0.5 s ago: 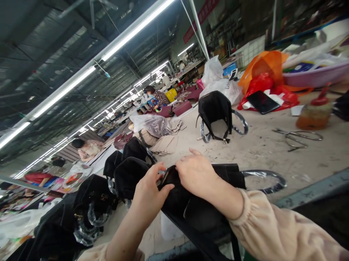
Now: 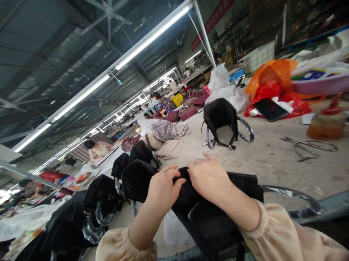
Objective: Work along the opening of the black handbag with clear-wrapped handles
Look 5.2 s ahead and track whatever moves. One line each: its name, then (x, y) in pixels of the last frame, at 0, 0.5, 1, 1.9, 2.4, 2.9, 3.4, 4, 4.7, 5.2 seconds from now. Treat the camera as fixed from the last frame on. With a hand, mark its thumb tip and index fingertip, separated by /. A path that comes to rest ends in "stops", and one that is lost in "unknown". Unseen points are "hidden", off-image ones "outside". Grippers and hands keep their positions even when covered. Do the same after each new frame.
black handbag with clear-wrapped handles: (213, 217) (211, 216) (210, 213) (209, 211) (211, 211) (211, 208) (210, 205) stops
left hand: (182, 179)/(182, 178) (178, 174)/(176, 183) (177, 175)/(176, 182) (177, 175)/(175, 183) (176, 175)/(176, 183) (179, 176)/(178, 183) (181, 179)/(183, 181) stops
right hand: (191, 170)/(192, 173) (189, 170)/(192, 174) (187, 171)/(188, 174) (185, 170)/(187, 176) (182, 168)/(185, 175) (186, 168)/(179, 168) (188, 166)/(185, 169) (189, 172)/(184, 175) (191, 169)/(186, 171) (185, 173)/(185, 178)

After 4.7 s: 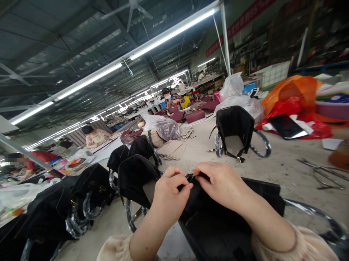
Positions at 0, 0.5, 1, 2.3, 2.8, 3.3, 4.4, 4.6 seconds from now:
left hand: (189, 184)/(190, 189) (188, 185)/(191, 189) (190, 184)/(194, 190) (186, 185)/(189, 190) (187, 184)/(189, 181) (185, 190)/(189, 179) (182, 185)/(185, 178) (182, 186)/(185, 177)
right hand: (201, 176)/(196, 177) (195, 180)/(194, 185) (199, 180)/(197, 184) (196, 179)/(189, 171) (200, 179)/(189, 169) (197, 182)/(187, 174) (193, 180)/(189, 180) (192, 179)/(190, 181)

